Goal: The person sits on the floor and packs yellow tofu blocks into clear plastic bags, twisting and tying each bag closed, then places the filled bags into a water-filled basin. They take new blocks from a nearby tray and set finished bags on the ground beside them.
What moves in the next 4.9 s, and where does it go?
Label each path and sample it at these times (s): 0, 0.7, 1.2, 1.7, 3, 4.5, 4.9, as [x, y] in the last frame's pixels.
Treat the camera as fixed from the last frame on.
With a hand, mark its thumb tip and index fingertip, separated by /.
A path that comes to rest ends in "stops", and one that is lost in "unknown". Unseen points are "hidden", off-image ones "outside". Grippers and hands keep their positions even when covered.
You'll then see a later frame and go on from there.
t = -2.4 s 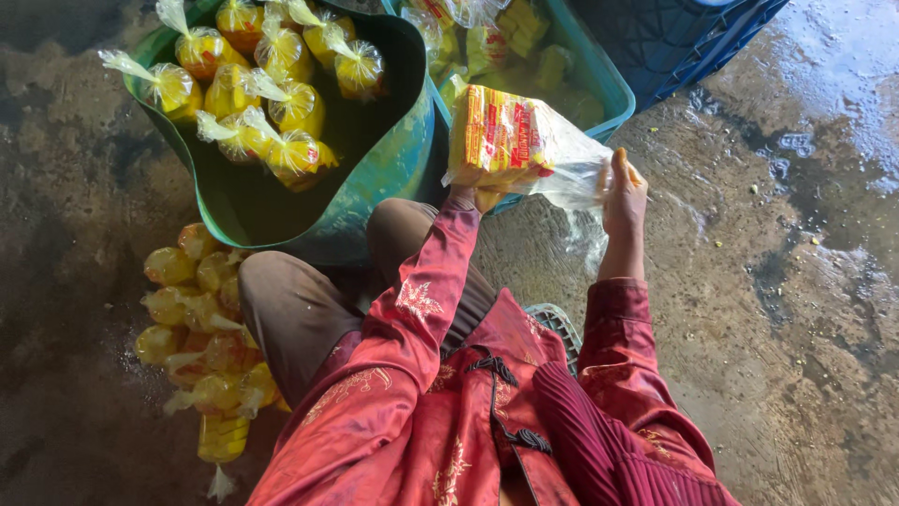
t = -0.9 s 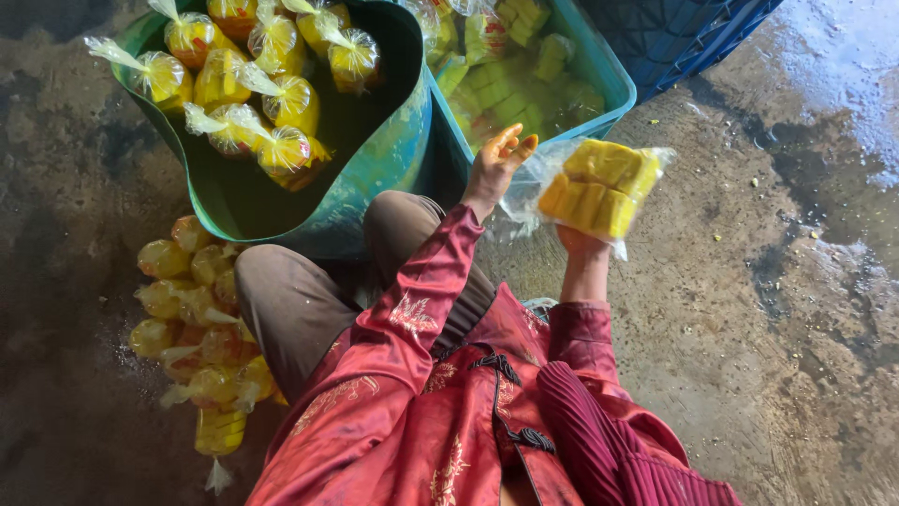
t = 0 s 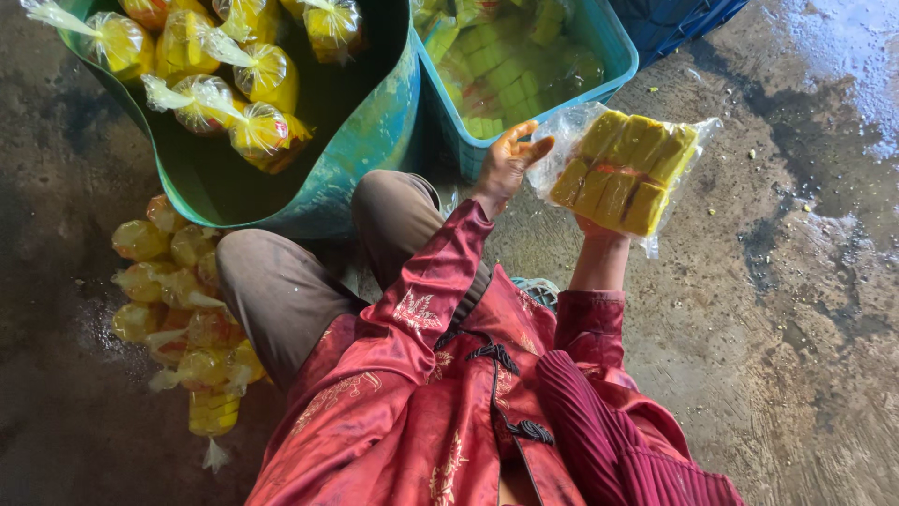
clear plastic bag of yellow tofu with red print: [625, 171] [634, 165] [602, 119] [512, 77] [438, 3] [243, 12] [295, 103]
left hand: [546, 145]/[535, 123] [529, 142]/[525, 126] [563, 94]/[567, 82] [459, 60]/[491, 47] outside [106, 16]/outside [288, 46]/outside
right hand: [651, 172]/[631, 137] [671, 173]/[647, 137] [651, 111]/[610, 95] [644, 61]/[620, 82] [575, 94]/[571, 106] outside [291, 30]/[298, 46]

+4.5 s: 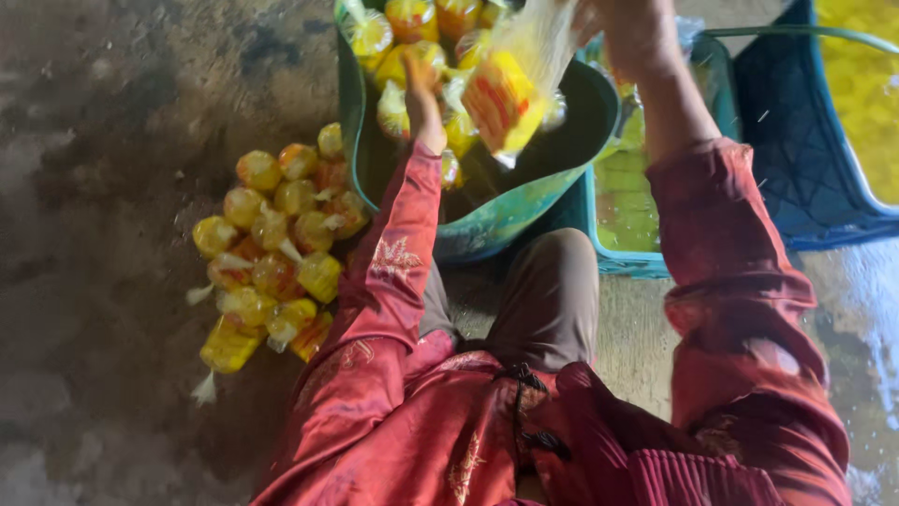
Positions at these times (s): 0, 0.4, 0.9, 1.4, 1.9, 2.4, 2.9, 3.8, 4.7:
clear plastic bag of yellow tofu with red print: [508, 96] [489, 162] [492, 195] [479, 203] [486, 140] [499, 56] [500, 103] [506, 141] [499, 160]
left hand: [403, 43]/[441, 40] [510, 124]/[523, 85] [474, 184]/[473, 184] [467, 170]/[472, 167] [477, 69]/[486, 34] [545, 8]/outside [529, 16]/[531, 16] [536, 99]/[523, 87] [521, 128]/[511, 120]
right hand: outside/[576, 5] [521, 116]/[515, 126] [501, 191]/[494, 197] [508, 169]/[488, 147] [503, 103]/[510, 76] outside outside [589, 27]/[586, 64] [540, 88]/[548, 104]

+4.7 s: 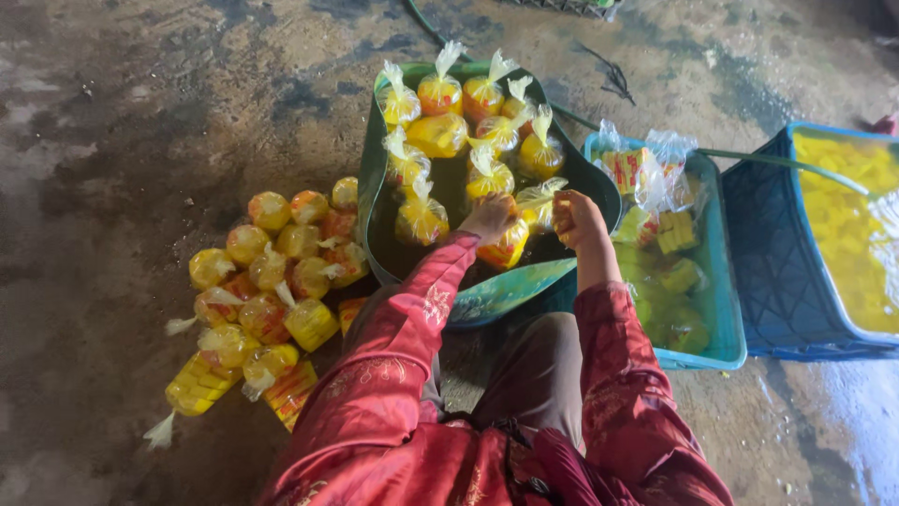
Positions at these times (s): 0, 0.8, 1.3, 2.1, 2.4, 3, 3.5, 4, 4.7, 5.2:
clear plastic bag of yellow tofu with red print: [506, 240] [704, 224] [557, 224] [484, 222] [480, 231] [485, 228] [486, 223] [488, 221] [488, 228] [488, 241]
left hand: [530, 214]/[521, 205] [692, 150]/[689, 138] [598, 125]/[598, 126] [479, 201]/[478, 185] [475, 220]/[473, 214] [481, 225]/[476, 223] [485, 225]/[480, 222] [485, 232]/[482, 225] [495, 232]/[492, 219] [492, 226]/[490, 205]
right hand: [552, 182]/[559, 198] [624, 157]/[608, 171] [610, 171]/[612, 143] [486, 212]/[495, 215] [474, 228]/[485, 227] [483, 233]/[488, 221] [489, 234]/[490, 224] [490, 236]/[489, 225] [493, 237]/[491, 234] [499, 232]/[500, 226]

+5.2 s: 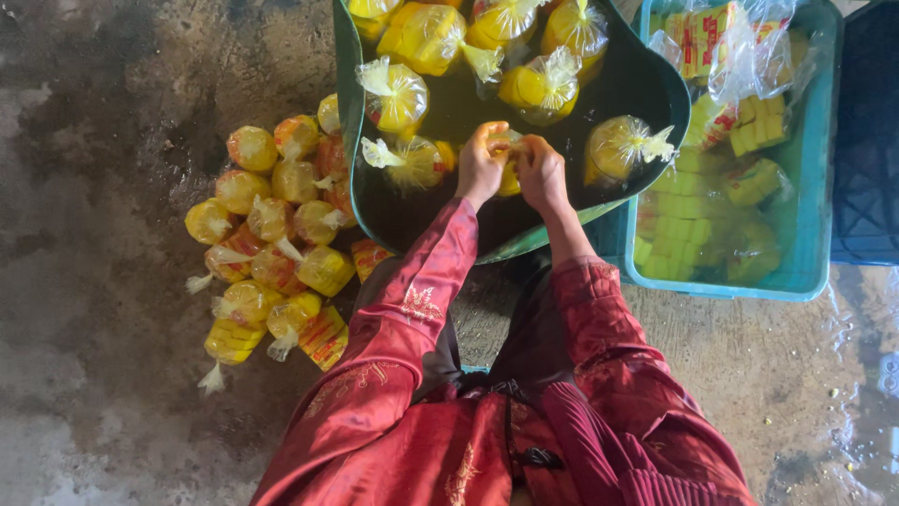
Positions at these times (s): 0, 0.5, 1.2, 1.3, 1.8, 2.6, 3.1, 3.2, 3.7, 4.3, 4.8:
clear plastic bag of yellow tofu with red print: [507, 163] [502, 163] [500, 152] [501, 147] [493, 136] [505, 144] [517, 155] [518, 159] [530, 169] [537, 177] [519, 172]
left hand: [512, 142]/[508, 113] [507, 146]/[496, 114] [503, 145]/[492, 114] [503, 143]/[491, 114] [501, 136]/[497, 106] [493, 123]/[496, 105] [509, 152]/[519, 147] [511, 163]/[522, 157] [521, 155]/[520, 149] [540, 166]/[540, 150] [507, 143]/[511, 134]
right hand: [521, 150]/[522, 141] [516, 152]/[515, 153] [516, 153]/[514, 152] [516, 152]/[514, 153] [512, 146]/[506, 141] [534, 127]/[509, 159] [520, 153]/[515, 164] [519, 155]/[515, 169] [541, 143]/[539, 160] [552, 154]/[548, 171] [542, 159]/[542, 159]

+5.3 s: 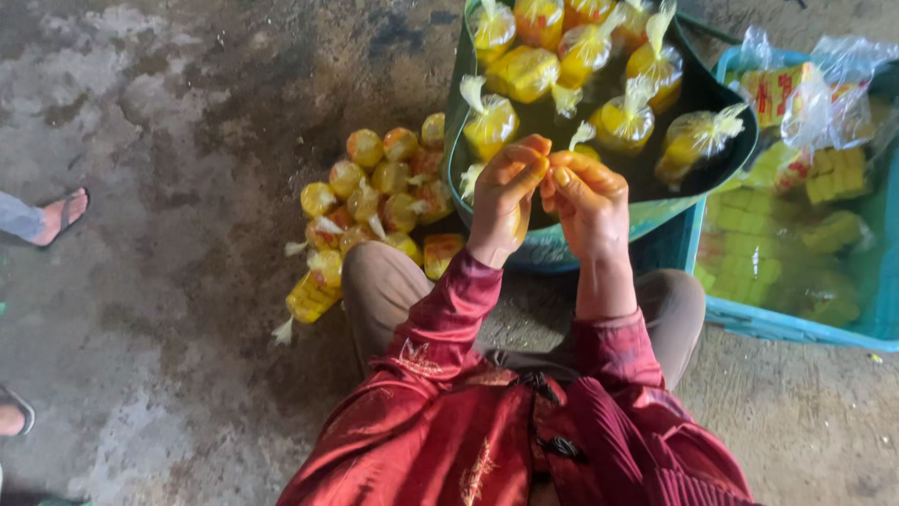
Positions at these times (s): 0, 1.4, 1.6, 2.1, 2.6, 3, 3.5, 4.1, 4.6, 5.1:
clear plastic bag of yellow tofu with red print: hidden hidden hidden hidden hidden hidden hidden [692, 256] [726, 253] [834, 258]
left hand: [538, 166]/[535, 159] [508, 198]/[500, 196] [508, 196]/[500, 193] [509, 197]/[504, 193] [498, 187]/[495, 187] [503, 203]/[501, 197] [553, 213]/[550, 206] [536, 215]/[524, 227] [549, 211]/[540, 211] [804, 362]/[818, 374]
right hand: [562, 175]/[553, 163] [528, 200]/[528, 190] [525, 201]/[521, 188] [525, 200]/[522, 192] [522, 194]/[518, 190] [522, 213]/[521, 206] [742, 258]/[735, 252] [677, 258]/[681, 258] [754, 251]/[749, 241] outside

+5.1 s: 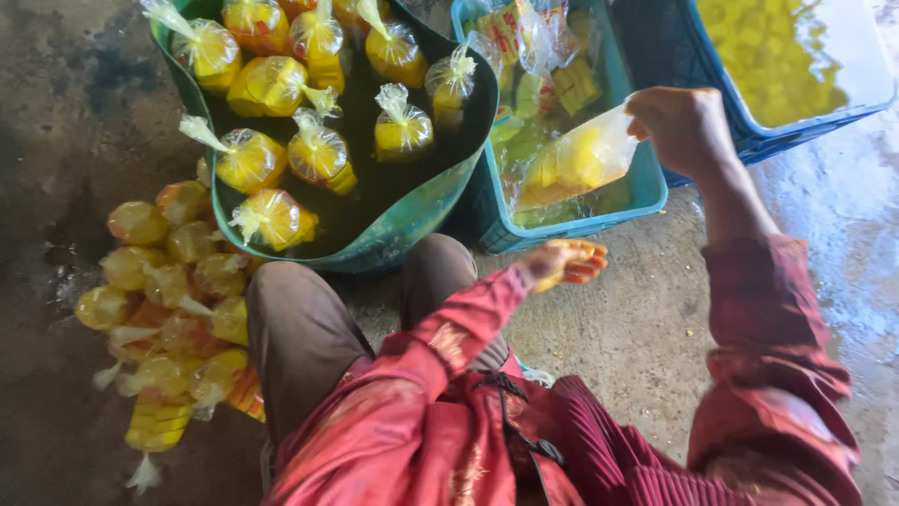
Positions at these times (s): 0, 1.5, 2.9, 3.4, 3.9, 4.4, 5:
clear plastic bag of yellow tofu with red print: [576, 162] [529, 206] [639, 269] [591, 204] [543, 177] [522, 165] [504, 159]
left hand: [598, 246]/[611, 249] [493, 200]/[526, 200] [545, 214]/[539, 200] [571, 175]/[598, 184] [520, 168]/[547, 166] [503, 166]/[528, 153] [491, 181]/[498, 138]
right hand: [640, 113]/[634, 112] [635, 267]/[620, 267] [666, 278]/[648, 245] [640, 207]/[603, 213] [618, 228]/[617, 217] [621, 240]/[625, 222] [625, 223]/[611, 225]

